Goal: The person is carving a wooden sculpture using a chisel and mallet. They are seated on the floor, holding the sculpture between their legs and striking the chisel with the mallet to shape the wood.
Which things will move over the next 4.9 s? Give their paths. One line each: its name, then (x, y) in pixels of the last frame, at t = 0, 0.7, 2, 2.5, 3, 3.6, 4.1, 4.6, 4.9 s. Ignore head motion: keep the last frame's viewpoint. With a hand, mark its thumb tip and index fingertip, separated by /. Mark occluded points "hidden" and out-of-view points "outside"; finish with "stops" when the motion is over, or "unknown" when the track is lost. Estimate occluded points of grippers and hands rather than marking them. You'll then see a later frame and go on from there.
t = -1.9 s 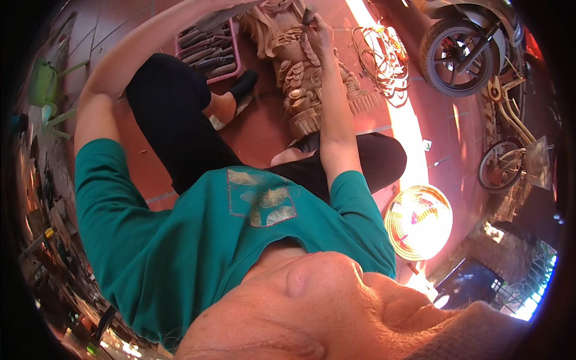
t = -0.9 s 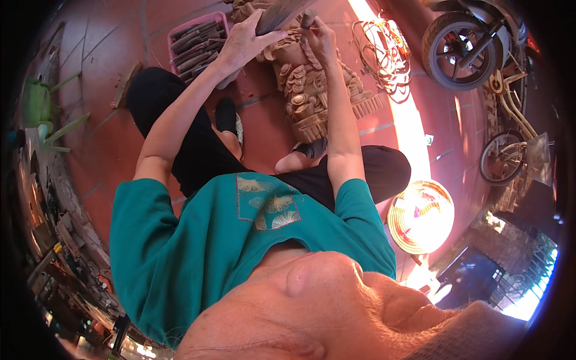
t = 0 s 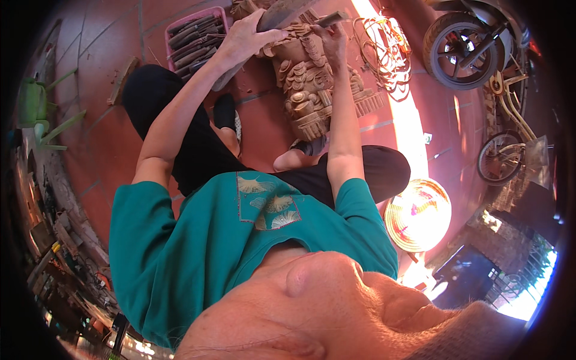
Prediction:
long wooden mallet: (265, 26) (260, 25) (268, 30) (271, 32) (271, 33) (280, 32) (310, 29) (314, 28) (298, 22)
wooden-handled chisel: (328, 21) (307, 18) (334, 24) (349, 35) (347, 35) (344, 37) (336, 39) stops
left hand: (288, 33)/(274, 22) (284, 31)/(270, 20) (287, 41)/(277, 26) (289, 43)/(280, 31) (288, 45)/(277, 34) (295, 48)/(286, 25) (312, 44)/(308, 16) (313, 41)/(306, 18) (304, 39)/(294, 15)
right hand: (313, 26)/(318, 19) (296, 25)/(302, 17) (319, 27)/(325, 20) (331, 31)/(337, 28) (330, 31)/(333, 30) (326, 33)/(332, 29) (321, 31)/(326, 26) (323, 34)/(329, 29) (322, 35)/(328, 32)

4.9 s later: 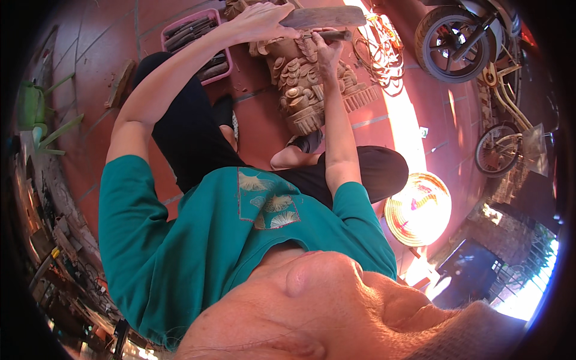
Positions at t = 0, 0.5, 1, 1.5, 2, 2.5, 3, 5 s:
long wooden mallet: (290, 19) (288, 18) (285, 18) (283, 17) (283, 17) (292, 20) (300, 23) (288, 57)
left hand: (296, 35)/(286, 13) (293, 33)/(284, 9) (290, 33)/(281, 9) (287, 33)/(279, 10) (289, 33)/(281, 10) (297, 37)/(291, 10) (305, 43)/(300, 14) (293, 75)/(288, 44)
right hand: (314, 32)/(320, 29) (317, 33)/(325, 31) (318, 33)/(326, 32) (316, 33)/(324, 32) (315, 34)/(323, 33) (313, 35)/(322, 33) (312, 36)/(318, 33) (306, 46)/(309, 39)

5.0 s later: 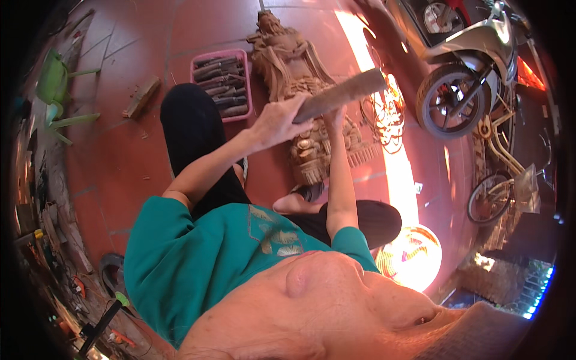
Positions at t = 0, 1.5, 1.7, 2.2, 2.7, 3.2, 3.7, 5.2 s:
long wooden mallet: (306, 108) (282, 86) (281, 86) (284, 88) (291, 96) (281, 86) (275, 86) (271, 108)
wooden-handled chisel: hidden (332, 87) (331, 87) (324, 84) (325, 90) (354, 92) (337, 83) (304, 89)
left hand: (308, 124)/(308, 96) (296, 100)/(286, 85) (295, 100)/(285, 84) (297, 102)/(288, 80) (302, 111)/(294, 84) (297, 98)/(288, 85) (290, 97)/(282, 87) (281, 127)/(269, 107)
right hand: (319, 98)/(323, 91) (318, 89)/(323, 82) (316, 89)/(323, 81) (311, 86)/(320, 79) (315, 86)/(320, 79) (343, 87)/(349, 85) (324, 83)/(332, 76) (297, 93)/(302, 83)

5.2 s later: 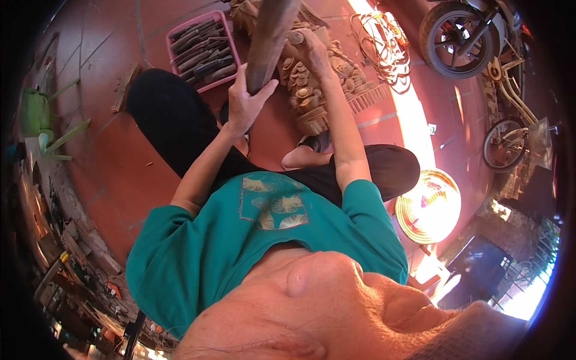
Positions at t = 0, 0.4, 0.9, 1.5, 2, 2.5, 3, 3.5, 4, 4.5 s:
long wooden mallet: (261, 65) (266, 70) (259, 63) (271, 73) (273, 76) (265, 70) (275, 73) (273, 71) stops
wooden-handled chisel: (296, 39) (307, 38) (321, 37) (303, 52) (298, 53) (293, 54) (300, 53) (298, 59) (299, 73) (291, 79)
left hand: (276, 82)/(259, 64) (280, 83)/(264, 67) (275, 77)/(264, 71) (284, 86)/(269, 70) (286, 90)/(273, 76) (280, 85)/(270, 78) (286, 88)/(272, 80) stops
right hand: (290, 44)/(294, 33) (288, 48)/(291, 34) (310, 42)/(313, 36) (304, 52)/(299, 41) (301, 52)/(294, 40) (299, 52)/(295, 43) (301, 52)/(297, 41) (299, 60)/(297, 47) (297, 72)/(295, 59) (292, 74)/(290, 65)

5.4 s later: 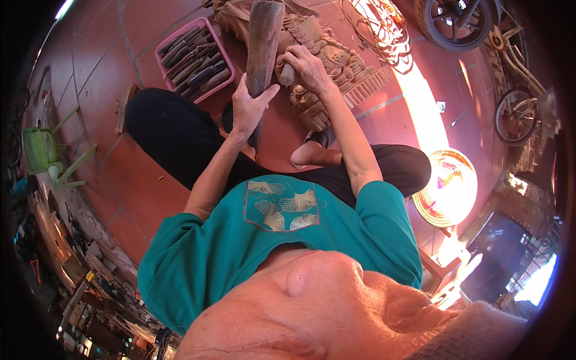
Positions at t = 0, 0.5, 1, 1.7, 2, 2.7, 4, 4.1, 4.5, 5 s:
long wooden mallet: (258, 72) (270, 78) (280, 83) (256, 67) (263, 71) (267, 71) (274, 77) (268, 71) (268, 72) (280, 80)
wooden-handled chisel: (288, 72) (290, 72) (307, 57) (334, 36) (326, 38) (312, 39) (306, 50) (317, 42) (312, 49) hidden
left hand: (277, 85)/(264, 79) (283, 94)/(268, 82) (285, 97)/(270, 81) (276, 82)/(262, 78) (280, 85)/(266, 76) (283, 88)/(268, 75) (285, 90)/(269, 77) (283, 87)/(267, 76) (283, 87)/(269, 75) (289, 94)/(274, 80)
right hand: (290, 68)/(284, 59) (291, 63)/(285, 53) (289, 61)/(286, 48) (318, 38)/(322, 35) (311, 42)/(313, 34) (302, 48)/(300, 38) (305, 52)/(298, 45) (309, 50)/(306, 42) (310, 52)/(300, 45) (308, 56)/(296, 47)

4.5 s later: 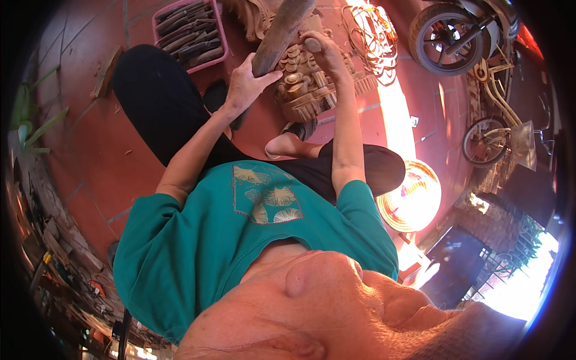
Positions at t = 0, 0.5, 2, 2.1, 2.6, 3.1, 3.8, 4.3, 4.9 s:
long wooden mallet: (267, 55) (277, 65) (270, 57) (269, 57) (270, 57) (269, 54) (265, 53) (272, 55) (279, 59)
wooden-handled chisel: (311, 44) hidden (320, 24) (318, 22) (312, 23) (303, 31) (302, 27) (341, 36) (322, 37)
left hand: (280, 72)/(267, 59) (283, 80)/(270, 65) (283, 75)/(270, 63) (282, 75)/(270, 63) (281, 75)/(269, 60) (280, 70)/(266, 58) (282, 70)/(269, 59) (290, 70)/(278, 62) (292, 75)/(281, 64)
right hand: (308, 47)/(302, 38) (304, 50)/(296, 39) (310, 31)/(318, 25) (309, 29)/(317, 23) (302, 29)/(311, 23) (296, 37)/(301, 28) (299, 35)/(300, 25) (332, 44)/(329, 34) (316, 47)/(312, 38)

